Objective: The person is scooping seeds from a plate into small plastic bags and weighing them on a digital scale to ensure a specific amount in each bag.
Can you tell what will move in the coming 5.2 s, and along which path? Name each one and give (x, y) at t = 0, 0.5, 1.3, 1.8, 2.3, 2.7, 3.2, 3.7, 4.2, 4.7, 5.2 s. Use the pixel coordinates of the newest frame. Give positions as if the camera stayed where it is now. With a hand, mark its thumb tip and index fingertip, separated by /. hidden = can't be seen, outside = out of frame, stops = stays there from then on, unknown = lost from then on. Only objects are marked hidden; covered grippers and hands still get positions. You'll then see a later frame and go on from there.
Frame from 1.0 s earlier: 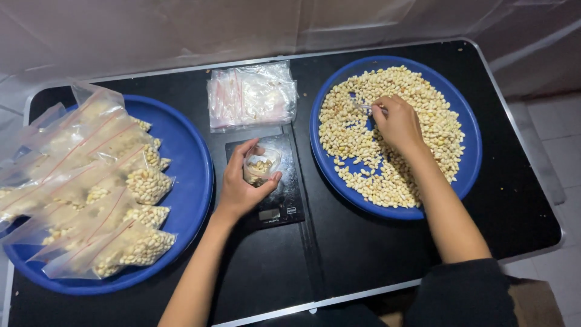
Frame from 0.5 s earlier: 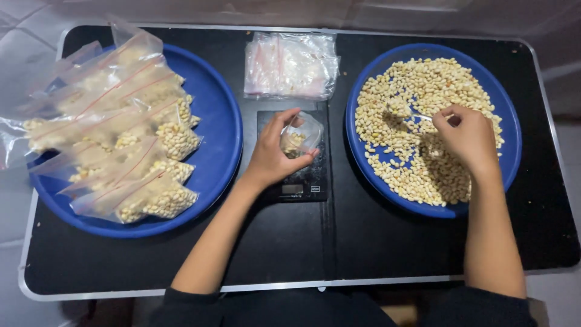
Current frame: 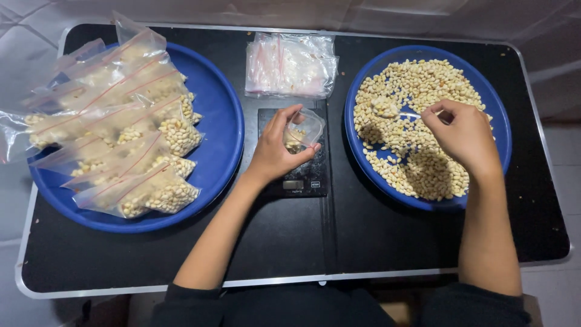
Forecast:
metal spoon: (409, 114) (348, 119) (408, 114) (440, 159) (432, 153) (433, 156) (423, 161) stops
left hand: (317, 147)/(302, 108) (315, 151)/(300, 110) (315, 149)/(300, 111) (312, 150)/(299, 114) (313, 151)/(299, 114) (317, 151)/(302, 112) (318, 151)/(305, 110) (283, 120)/(293, 105) (275, 115)/(270, 95) (274, 131)/(269, 116) (283, 135)/(279, 120)
right hand: (427, 114)/(423, 123) (364, 118)/(366, 116) (433, 121)/(436, 116) (456, 168)/(461, 166) (447, 160)/(452, 160) (448, 163)/(452, 162) (427, 169)/(442, 164) (305, 163)/(303, 146) (328, 126)/(320, 126) (328, 132)/(327, 128) (334, 138)/(335, 115)

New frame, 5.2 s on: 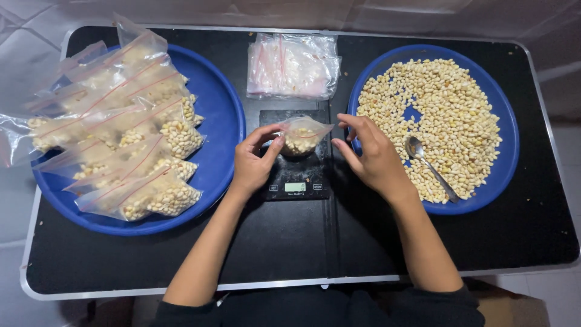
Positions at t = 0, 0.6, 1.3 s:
right hand: (338, 142)/(339, 118) (428, 157)/(438, 150) (431, 171)/(435, 170)

